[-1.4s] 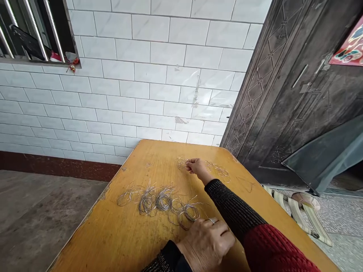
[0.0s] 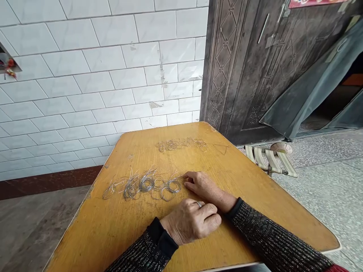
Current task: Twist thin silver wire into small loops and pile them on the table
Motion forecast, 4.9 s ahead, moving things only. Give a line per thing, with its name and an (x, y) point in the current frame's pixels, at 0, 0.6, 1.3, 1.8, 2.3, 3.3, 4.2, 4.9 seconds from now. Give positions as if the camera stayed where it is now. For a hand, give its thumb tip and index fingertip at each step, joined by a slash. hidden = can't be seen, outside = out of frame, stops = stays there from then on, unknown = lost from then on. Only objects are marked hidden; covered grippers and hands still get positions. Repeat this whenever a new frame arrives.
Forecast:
thin silver wire strand: hidden (178, 178) (175, 178) (177, 174) (180, 170) (181, 173) (185, 171) (188, 167)
left hand: (213, 217)/(213, 222) (170, 181)/(173, 178) (167, 182)/(175, 177) (176, 173)/(170, 166) (177, 172)/(173, 169) (175, 171)/(170, 168) (182, 174)/(180, 175) (185, 175)/(183, 172)
right hand: (186, 184)/(183, 180) (183, 183)/(184, 183) (187, 181)/(184, 182) (179, 178)/(179, 179) (185, 175)/(186, 176) (186, 178)/(187, 181) (189, 168)/(190, 172) (190, 169)/(191, 174)

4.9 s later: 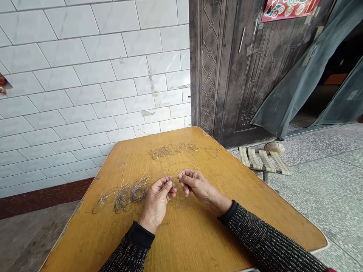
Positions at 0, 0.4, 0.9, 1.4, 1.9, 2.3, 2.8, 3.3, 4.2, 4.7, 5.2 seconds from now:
thin silver wire strand: (176, 175) (177, 173) (175, 178) (175, 182) (176, 182) (173, 183) (175, 181) (175, 183) stops
left hand: (174, 182)/(172, 180) (174, 183)/(175, 180) (174, 185)/(176, 185) (176, 187)/(177, 191) (175, 186)/(174, 191) (174, 185)/(173, 190) (174, 184)/(175, 182) (174, 186)/(174, 190) (171, 186)/(169, 189) stops
right hand: (178, 176)/(180, 181) (176, 178)/(179, 184) (174, 184)/(176, 184) (179, 172)/(175, 179) (180, 172)/(176, 179) (176, 187)/(174, 177) (177, 180)/(178, 173) (176, 177)/(173, 176) (177, 180)/(175, 186) (180, 177)/(177, 183) (187, 169)/(185, 179)

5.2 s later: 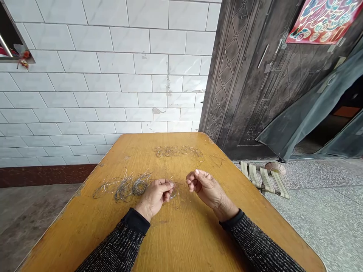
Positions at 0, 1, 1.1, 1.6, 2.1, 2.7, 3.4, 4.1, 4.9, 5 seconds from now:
thin silver wire strand: (181, 184) (180, 197) (181, 197) (182, 197) (183, 202) (183, 200) (177, 184) stops
left hand: (176, 186)/(173, 188) (181, 195)/(179, 201) (181, 196)/(179, 201) (184, 202)/(182, 206) (185, 206)/(180, 208) (183, 200)/(181, 205) (177, 183)/(176, 190) (175, 179)/(178, 181) (177, 184)/(177, 186) (177, 184)/(178, 186)
right hand: (196, 170)/(192, 180) (191, 181)/(180, 175) (189, 180)/(180, 174) (187, 184)/(181, 188) (187, 191)/(180, 200) (184, 190)/(177, 187) (179, 184)/(178, 180) (181, 184)/(184, 187) (176, 190)/(176, 196) (175, 190)/(175, 198)

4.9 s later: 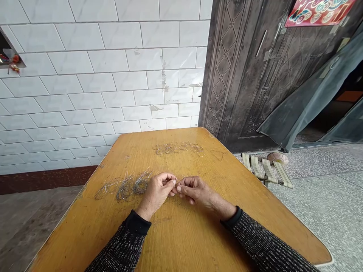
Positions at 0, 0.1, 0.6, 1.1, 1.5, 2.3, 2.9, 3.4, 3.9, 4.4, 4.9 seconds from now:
thin silver wire strand: (177, 183) (178, 183) (178, 185) (177, 184) (178, 184) (176, 183) (180, 179) (181, 179) (188, 184) (188, 187) (187, 192)
left hand: (177, 181)/(178, 183) (178, 182)/(179, 183) (174, 176)/(176, 182) (172, 177)/(167, 183) (174, 178)/(170, 186) (173, 177)/(169, 183) (180, 180)/(178, 185) (184, 187)/(180, 185) (185, 190)/(186, 189) (188, 190)/(188, 196) (189, 193)/(185, 199)
right hand: (176, 187)/(177, 194) (176, 188)/(177, 195) (181, 192)/(183, 196) (179, 189)/(183, 196) (179, 183)/(184, 196) (180, 180)/(182, 189) (181, 177)/(182, 181) (182, 176)/(180, 178) (189, 169)/(190, 175) (188, 170)/(189, 176) (182, 180)/(187, 187)

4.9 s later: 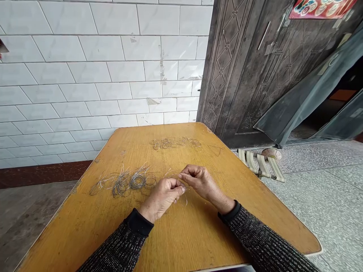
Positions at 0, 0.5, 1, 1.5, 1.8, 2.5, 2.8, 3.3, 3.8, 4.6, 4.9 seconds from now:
thin silver wire strand: (184, 187) (183, 191) (183, 193) (175, 178) (176, 178) (177, 180) (179, 181) (176, 181) (173, 181) (183, 191) (183, 187)
left hand: (186, 188)/(182, 194) (186, 188)/(182, 193) (184, 196)/(185, 196) (174, 176)/(174, 176) (174, 180)/(174, 178) (178, 182)/(178, 181) (179, 182)/(179, 182) (177, 181)/(178, 183) (173, 177)/(172, 177) (185, 194)/(185, 199) (185, 189)/(184, 194)
right hand: (179, 175)/(184, 182) (179, 176)/(182, 183) (176, 179)/(179, 185) (175, 180)/(181, 185) (177, 176)/(181, 183) (176, 181)/(182, 185) (177, 183)/(183, 186) (175, 181)/(182, 180) (173, 184)/(179, 182) (178, 176)/(185, 185) (179, 172)/(183, 183)

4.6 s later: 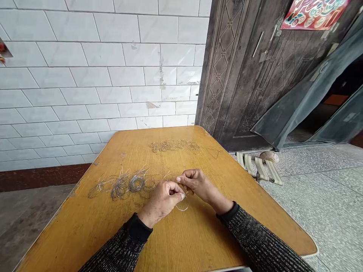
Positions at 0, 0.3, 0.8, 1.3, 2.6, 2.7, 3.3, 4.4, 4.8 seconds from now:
thin silver wire strand: (181, 193) (181, 189) (173, 181) (171, 181) (177, 180) (177, 179) stops
left hand: (184, 196)/(184, 201) (184, 191)/(183, 196) (177, 182)/(174, 187) (176, 181)/(174, 186) (176, 178)/(177, 185) (175, 177)/(176, 185) (174, 175)/(174, 182) (176, 181)/(175, 181) (176, 180)/(175, 180)
right hand: (176, 178)/(184, 187) (177, 174)/(181, 185) (169, 193)/(173, 188) (168, 191)/(168, 185) (180, 171)/(183, 180) (179, 173)/(181, 180) (177, 178)/(180, 184) (180, 172)/(180, 179) (177, 176)/(180, 182)

